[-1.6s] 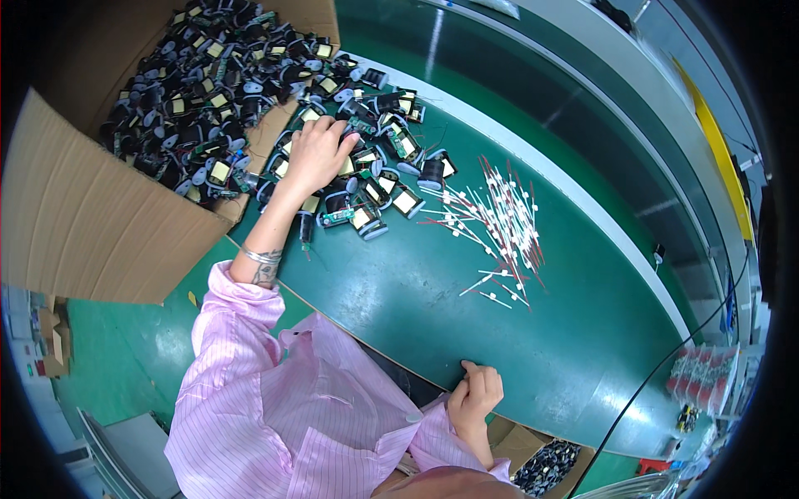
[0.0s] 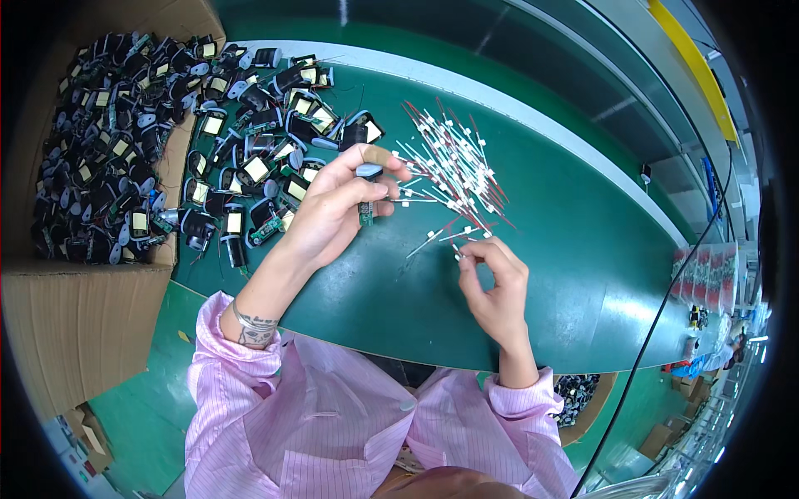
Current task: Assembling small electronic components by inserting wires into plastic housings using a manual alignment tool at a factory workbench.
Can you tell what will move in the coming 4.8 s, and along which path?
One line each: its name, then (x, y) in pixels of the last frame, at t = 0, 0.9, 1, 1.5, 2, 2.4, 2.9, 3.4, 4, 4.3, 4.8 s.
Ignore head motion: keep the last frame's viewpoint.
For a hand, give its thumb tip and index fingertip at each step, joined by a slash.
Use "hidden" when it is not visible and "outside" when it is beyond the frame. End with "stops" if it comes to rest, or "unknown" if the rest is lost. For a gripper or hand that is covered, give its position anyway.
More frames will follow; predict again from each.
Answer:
black coil module with grey end cap: (368, 191) (402, 256) (400, 256) (391, 252) (407, 237) (419, 246) (435, 249) (436, 250) (435, 253) stops
white stick with red wires: (458, 253) (449, 264) (448, 264) (470, 256) (500, 254) (504, 252) (502, 257) (495, 274) (486, 277) (483, 276) (477, 281)
left hand: (377, 189)/(396, 162) (426, 262)/(425, 256) (425, 263)/(426, 257) (422, 263)/(424, 258) (421, 261)/(440, 221) (433, 279)/(453, 225) (433, 267)/(453, 224) (430, 263)/(454, 227) (428, 266)/(456, 236) stops
right hand: (463, 262)/(462, 253) (450, 259)/(444, 251) (451, 259)/(446, 252) (446, 266)/(447, 248) (471, 252)/(473, 247) (481, 245)/(477, 241) (481, 248)/(478, 244) (467, 264)/(476, 257) (463, 266)/(471, 257) stops

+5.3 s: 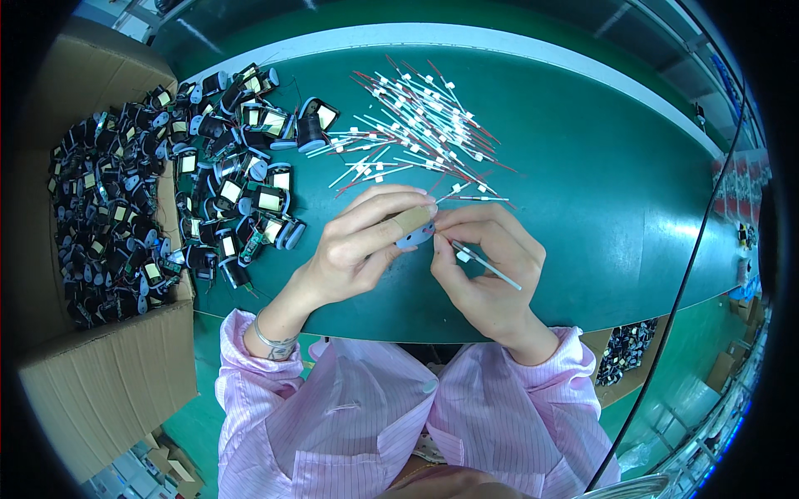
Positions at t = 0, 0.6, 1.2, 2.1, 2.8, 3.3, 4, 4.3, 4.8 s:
black coil module with grey end cap: (413, 235) (411, 238) (437, 243) (320, 260) (327, 245) (373, 224) outside stops
black coil module with grey end cap: (287, 232) (287, 232) (287, 232) (287, 232) (287, 232) (287, 232) (291, 228) (271, 173) (371, 209)
white stick with red wires: (466, 252) (470, 254) (512, 261) (369, 251) (364, 243) (416, 224) (525, 12) stops
white stick with red wires: hidden hidden hidden hidden hidden (408, 212) (408, 212) (404, 213) (455, 227)
left hand: (408, 243)/(431, 216) (406, 246)/(431, 217) (408, 248)/(429, 224) (410, 257)/(413, 210) (417, 247)/(420, 216) (364, 239)/(358, 205) (297, 245)/(299, 213) (266, 174)/(264, 141) (387, 211)/(395, 197)
right hand: (439, 240)/(449, 234) (438, 240)/(447, 233) (437, 246)/(447, 239) (448, 234)/(445, 230) (447, 238)/(443, 231) (468, 205)/(467, 205) (458, 131)/(452, 124) (428, 225)/(424, 219) (478, 228)/(479, 206)

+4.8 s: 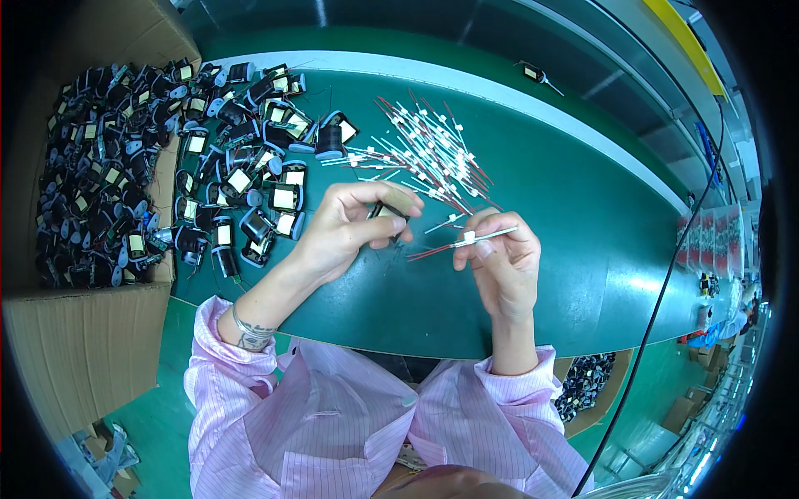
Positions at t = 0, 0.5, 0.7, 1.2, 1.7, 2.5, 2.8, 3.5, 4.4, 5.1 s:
black coil module with grey end cap: (391, 218) (389, 234) (395, 234) (406, 229) (417, 236) (426, 228) (432, 225) (431, 214) (395, 218) (375, 222)
white stick with red wires: (468, 240) (457, 242) (464, 247) (494, 225) (489, 241) (492, 235) (488, 237) (464, 226) (428, 233) (418, 229)
left hand: (403, 222)/(412, 212) (419, 261)/(420, 260) (421, 263)/(421, 260) (418, 257)/(430, 222) (422, 263)/(430, 222) (421, 263)/(428, 219) (419, 263)/(429, 219) (412, 252)/(427, 210) (407, 258)/(420, 224) (405, 240)/(403, 199)
right hand: (479, 247)/(483, 229) (453, 258)/(456, 235) (433, 268)/(436, 249) (466, 238)/(469, 230) (449, 252)/(457, 242) (448, 252)/(456, 241) (439, 257)/(452, 245) (435, 256)/(443, 240) (445, 252)/(442, 239) (439, 235)/(439, 229)

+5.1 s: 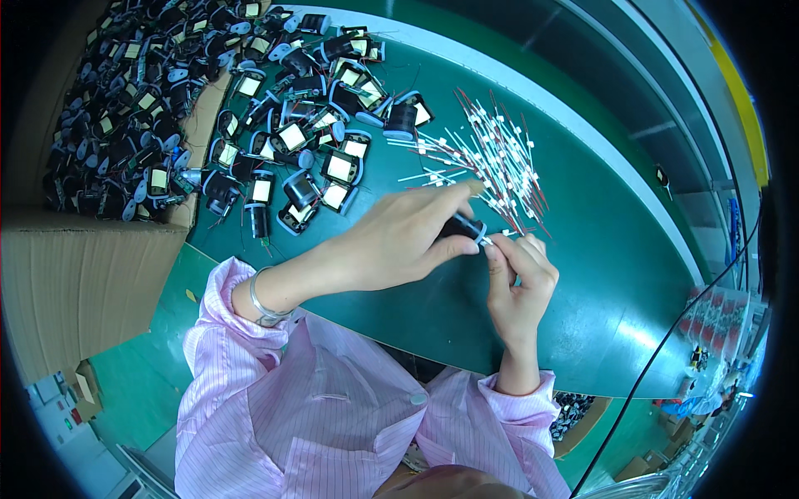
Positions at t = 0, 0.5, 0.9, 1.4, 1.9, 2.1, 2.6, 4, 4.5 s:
black coil module with grey end cap: (463, 230) (664, 184) stops
black coil module with grey end cap: (341, 168) (346, 163) (348, 147) (444, 179) (478, 224) (475, 227) (475, 232) (494, 223) (508, 242)
white stick with red wires: (488, 242) (617, 138) stops
white stick with red wires: (508, 233) (508, 233) (498, 212) (544, 237) (522, 251) (524, 251) (521, 267) (558, 249) (566, 271)
left hand: (463, 245)/(472, 204) (340, 186)/(362, 154) (345, 180)/(368, 159) (432, 149)/(454, 154) (469, 248)/(480, 242) (471, 260)/(476, 253) (465, 267)/(470, 261) (472, 235)/(484, 203) (472, 254)/(487, 228)
right hand: (492, 247)/(495, 242) (588, 124)/(577, 123) (491, 242)/(492, 239) (523, 239)/(527, 229) (533, 248)/(531, 236) (533, 251)/(539, 233) (479, 268)/(486, 260) (518, 239)/(518, 231) (508, 263)/(520, 253)

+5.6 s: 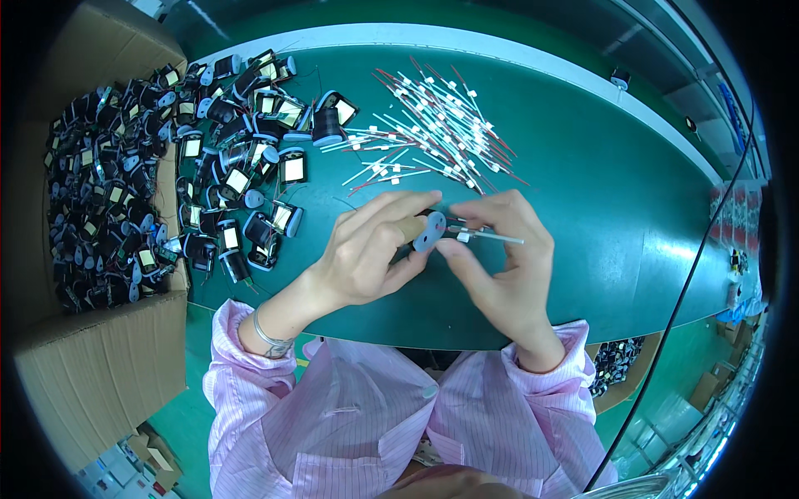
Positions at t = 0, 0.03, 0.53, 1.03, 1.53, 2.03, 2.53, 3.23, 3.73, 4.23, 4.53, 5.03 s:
black coil module with grey end cap: (424, 232) (418, 233) (390, 227) (373, 231) (346, 234) (486, 51) (499, 22) stops
black coil module with grey end cap: (293, 167) (293, 167) (293, 167) (293, 167) (293, 167) (279, 159) (343, 176) (383, 212) (382, 214) (389, 218) (386, 219) (397, 219)
white stick with red wires: (466, 233) (457, 230) (426, 228) (410, 238) (382, 235) (507, 64) (473, 17) stops
white stick with red wires: hidden hidden hidden hidden hidden (490, 222) (490, 224) (453, 243) (462, 229) (455, 237) (467, 238) (502, 228)
left hand: (426, 240)/(426, 218) (427, 240)/(425, 217) (427, 252)/(431, 208) (419, 254)/(431, 217) (424, 246)/(426, 216) (284, 161)/(285, 148) (346, 179)/(329, 162) (393, 206)/(409, 202) (404, 241)/(410, 242) (412, 248)/(417, 245) (408, 247)/(413, 243) (409, 234)/(404, 172)
right hand: (454, 236)/(456, 225) (459, 236)/(460, 223) (471, 236)/(461, 224) (459, 246)/(455, 234) (457, 239)/(453, 231) (522, 61)/(515, 72) (490, 231)/(488, 221) (438, 250)/(437, 232) (443, 240)/(444, 226) (429, 246)/(427, 226) (427, 249)/(429, 233) (459, 230)/(459, 223)

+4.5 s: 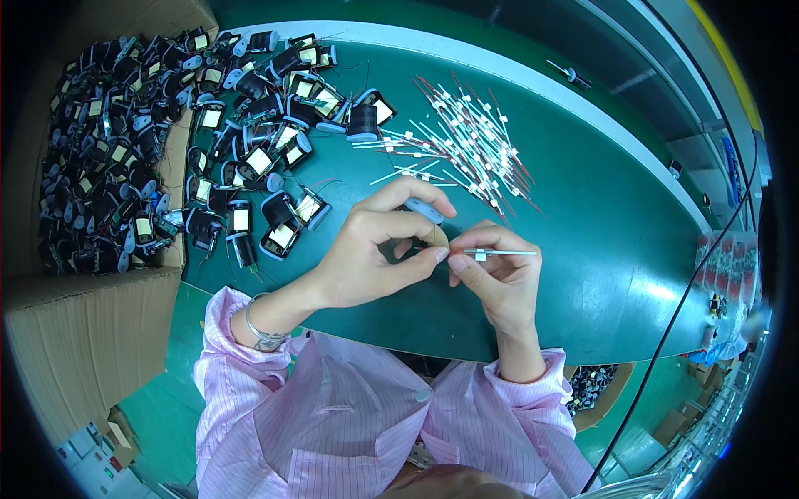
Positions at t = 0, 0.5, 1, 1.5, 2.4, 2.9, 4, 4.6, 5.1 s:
black coil module with grey end cap: (417, 225) (430, 226) (437, 244) (439, 247) (437, 248) (436, 249) (435, 249) (432, 237) (429, 241)
white stick with red wires: (481, 253) (514, 248) (501, 264) (490, 266) (481, 267) (480, 270) (475, 269) (463, 253) (458, 241)
left hand: (435, 254)/(440, 251) (437, 242)/(446, 182) (445, 250)/(456, 231) (443, 250)/(460, 231) (437, 251)/(455, 232) (439, 251)/(456, 232) (436, 252)/(451, 236) (432, 242)/(452, 214) (436, 263)/(452, 222)
right hand: (452, 259)/(456, 243) (483, 245)/(486, 238) (472, 260)/(483, 251) (469, 258)/(478, 250) (464, 258)/(473, 254) (465, 259)/(474, 254) (461, 260)/(471, 256) (467, 255)/(471, 238) (469, 246)/(472, 240)

